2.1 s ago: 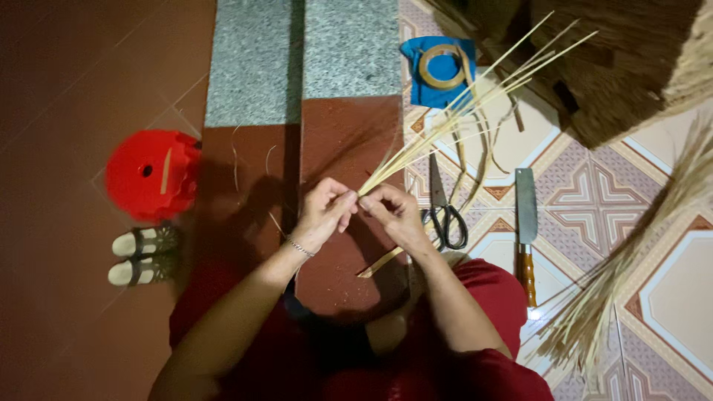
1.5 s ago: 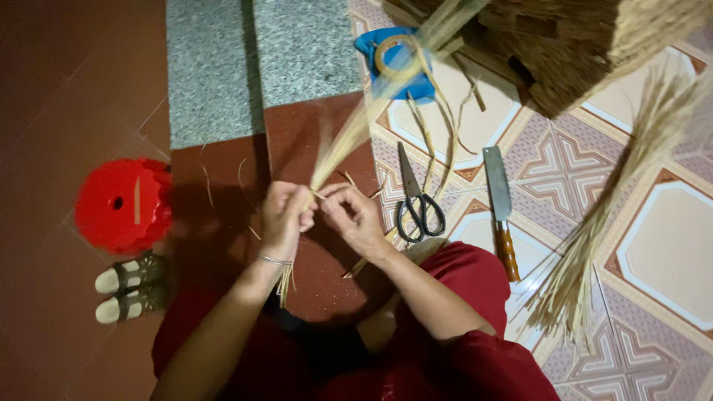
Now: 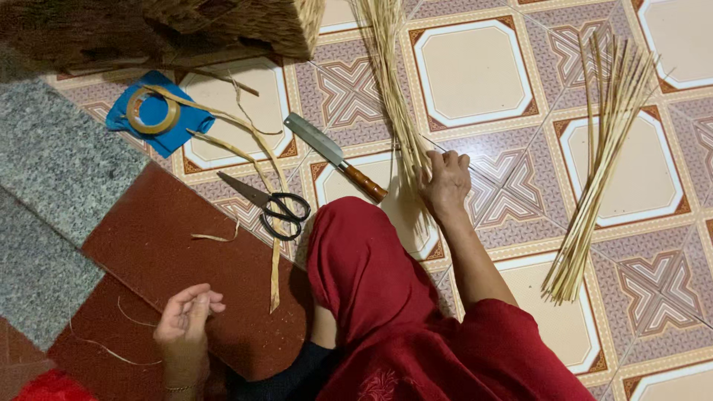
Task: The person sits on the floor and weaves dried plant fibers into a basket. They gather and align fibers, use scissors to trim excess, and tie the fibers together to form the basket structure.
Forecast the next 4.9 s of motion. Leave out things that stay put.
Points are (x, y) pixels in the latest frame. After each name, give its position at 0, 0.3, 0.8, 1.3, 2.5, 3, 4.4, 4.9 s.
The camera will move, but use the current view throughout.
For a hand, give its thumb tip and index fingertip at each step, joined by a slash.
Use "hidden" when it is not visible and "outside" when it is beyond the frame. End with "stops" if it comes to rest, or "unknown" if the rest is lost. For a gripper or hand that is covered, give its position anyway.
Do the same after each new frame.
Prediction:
bundle of straight dried reeds: (596, 178) (596, 178) (598, 181) (603, 172) outside outside (110, 247) (140, 246)
short fiber tie strip: (216, 237) (216, 237) (216, 237) (216, 237) (216, 237) (216, 237) (172, 219) (149, 231)
left hand: (203, 294)/(206, 287) (203, 300)/(203, 294) (204, 302)/(207, 296) (207, 303)/(208, 296) (2, 319)/outside (39, 262)/(30, 252) (142, 248)/(173, 247) (187, 234)/(182, 235)
right hand: (421, 169)/(429, 156) (473, 161)/(489, 148) (575, 220)/(597, 231) (569, 196)/(573, 205) (173, 301)/(159, 287) (162, 289)/(141, 280) (213, 220)/(208, 221) (200, 233)/(189, 233)

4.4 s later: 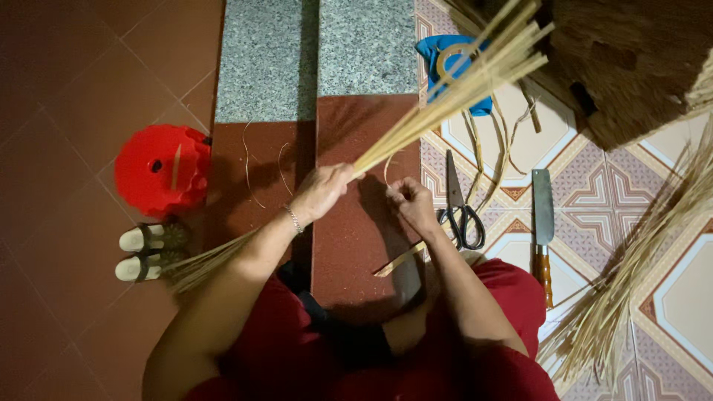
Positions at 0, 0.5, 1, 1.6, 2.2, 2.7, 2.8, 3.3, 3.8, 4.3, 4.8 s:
bundle of straight dried reeds: (362, 165) (380, 191) (365, 183) (360, 204) (369, 182) (370, 190) (364, 193) (381, 184) (366, 194) (368, 193) (341, 205)
short fiber tie strip: (388, 173) (381, 173) (360, 172) (371, 191) (367, 172) (370, 177) (364, 180) (356, 172) (364, 178) (380, 182) (369, 179)
left hand: (350, 167)/(358, 183) (382, 190)/(376, 185) (366, 178)/(362, 182) (379, 195)/(377, 205) (368, 174)/(366, 183) (373, 179)/(371, 187) (368, 178)/(366, 190) (370, 179)/(368, 194) (373, 182)/(369, 183) (374, 180)/(378, 176) (365, 184)/(372, 180)
right hand: (391, 190)/(389, 187) (385, 195)/(378, 187) (377, 208)/(373, 199) (387, 187)/(387, 184) (386, 193)/(395, 192) (381, 200)/(380, 199) (384, 193)/(382, 179) (396, 183)/(390, 184) (381, 193)/(383, 189) (385, 188)/(387, 182) (375, 193)/(373, 183)

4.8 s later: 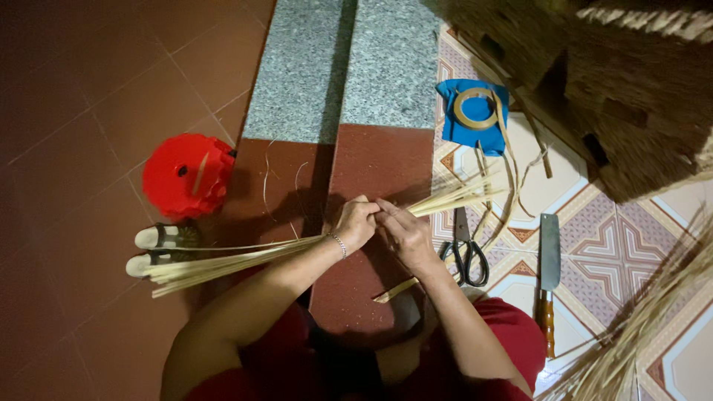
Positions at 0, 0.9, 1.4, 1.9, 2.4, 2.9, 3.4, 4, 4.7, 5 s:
bundle of straight dried reeds: (348, 231) (363, 219) (357, 231) (362, 230) (376, 222) (371, 219) (374, 152) (627, 365) (624, 347) hidden
large sheaf of dried reeds: (652, 312) (652, 312) (652, 312) (652, 312) (652, 312) (652, 312) (652, 312) (652, 312) (665, 354) outside
short fiber tie strip: (375, 208) (388, 208) (387, 216) (389, 216) (387, 217) (382, 217) (377, 185) hidden hidden hidden
left hand: (373, 213)/(380, 209) (383, 205)/(383, 202) (384, 210)/(381, 206) (384, 220)/(381, 218) (376, 213)/(372, 217) (365, 209)/(361, 214) (364, 180)/(369, 181) (419, 270)/(433, 251) (363, 287)/(369, 283) (367, 295)/(373, 289)
right hand: (381, 223)/(380, 213) (390, 207)/(394, 201) (393, 215)/(397, 216) (394, 218)/(393, 219) (398, 217)/(402, 222) (399, 224)/(404, 230) (325, 274)/(352, 218) (565, 372)/(582, 355) (578, 379)/(618, 385) outside

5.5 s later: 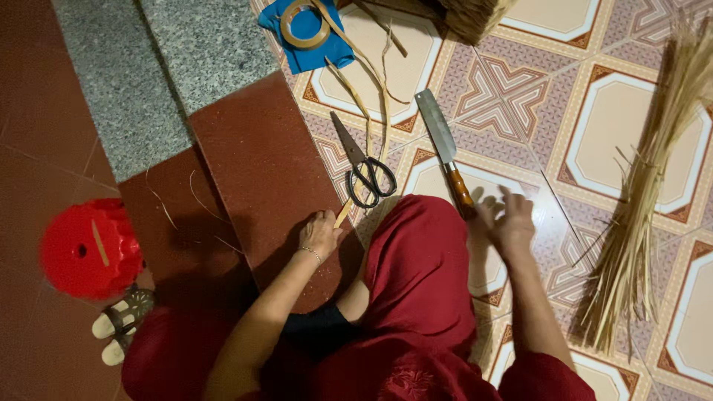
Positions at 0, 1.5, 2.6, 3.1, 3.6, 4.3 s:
black-handled scissors: (360, 163) (398, 147) (491, 161) stops
long flat fiber strip: (368, 139) (347, 133) (400, 106) (349, 121) (223, 164) (258, 167)
long curved fiber strip: (375, 76) (375, 76) (406, 69) (355, 86) (226, 149) (242, 137)
thin wavy fiber strand: (384, 67) (384, 67) (384, 67) (384, 67) (390, 33) (302, 219)
short brown fiber strip: (385, 29) (385, 29) (385, 29) (385, 29) (368, 9) (291, 114)
left hand: (340, 229)/(330, 218) (295, 187)/(298, 189) (386, 162)/(379, 160) (376, 170)/(375, 171) (249, 199)/(261, 202) (274, 166)/(293, 175)
right hand: (481, 207)/(500, 189) (406, 149)/(411, 136) (412, 123)/(434, 129) (370, 142)/(370, 139) (384, 45)/(400, 42) (307, 208)/(307, 207)

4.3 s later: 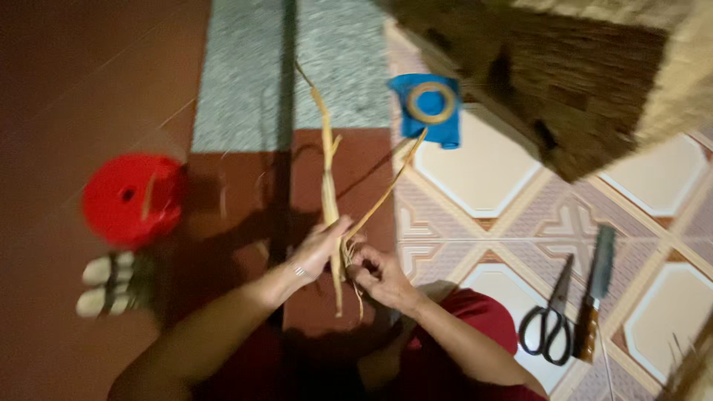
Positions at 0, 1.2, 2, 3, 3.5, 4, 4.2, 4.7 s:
small rectangular woven basket: hidden hidden hidden hidden hidden (339, 96) (307, 122) (312, 161)
long flat fiber strip: (331, 212) (243, 212) stops
long curved fiber strip: (329, 178) (252, 176) stops
left hand: (346, 218)/(357, 232) (237, 185)/(224, 171) (337, 332)/(344, 311) (345, 280)/(340, 275) (341, 227)/(343, 221) (246, 178)/(240, 162) (228, 181)/(203, 166) (241, 185)/(218, 170)
right hand: (358, 270)/(359, 269) (394, 224)/(390, 221) (602, 88)/(625, 50) unknown

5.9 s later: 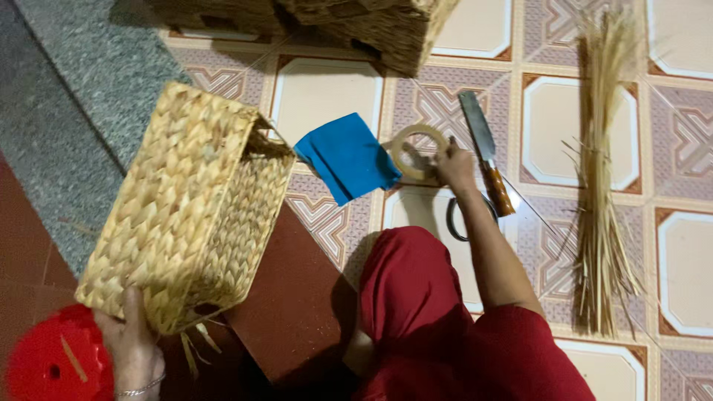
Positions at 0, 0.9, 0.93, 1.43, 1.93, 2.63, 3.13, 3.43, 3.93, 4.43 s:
roll of tan tape: (419, 153) (460, 139) stops
blue cloth: (348, 157) (353, 146) (357, 140) (235, 124) (171, 244) (161, 232) (272, 239) (297, 209) (322, 243) (322, 243)
small rectangular woven basket: (187, 209) (206, 194) (209, 194) (234, 194) (242, 162) (219, 171) (199, 180) (192, 185) (196, 198) (206, 174)
left hand: (137, 291)/(102, 287) (177, 278)/(125, 274) (180, 276)/(128, 273) (222, 252)/(153, 262) (204, 248)/(187, 241) (175, 262)/(141, 250) (144, 236)/(89, 234) (236, 195)/(190, 151) (172, 208)/(183, 174) (169, 242)/(138, 216)
right hand: (435, 149)/(441, 153) (358, 133)/(376, 123) (363, 124)/(385, 112) (275, 152)/(275, 126) (240, 250)/(224, 239) (229, 233)/(211, 226) (295, 246)/(294, 227) (313, 222)/(312, 202) (321, 175)/(326, 145) (327, 180)/(326, 146)

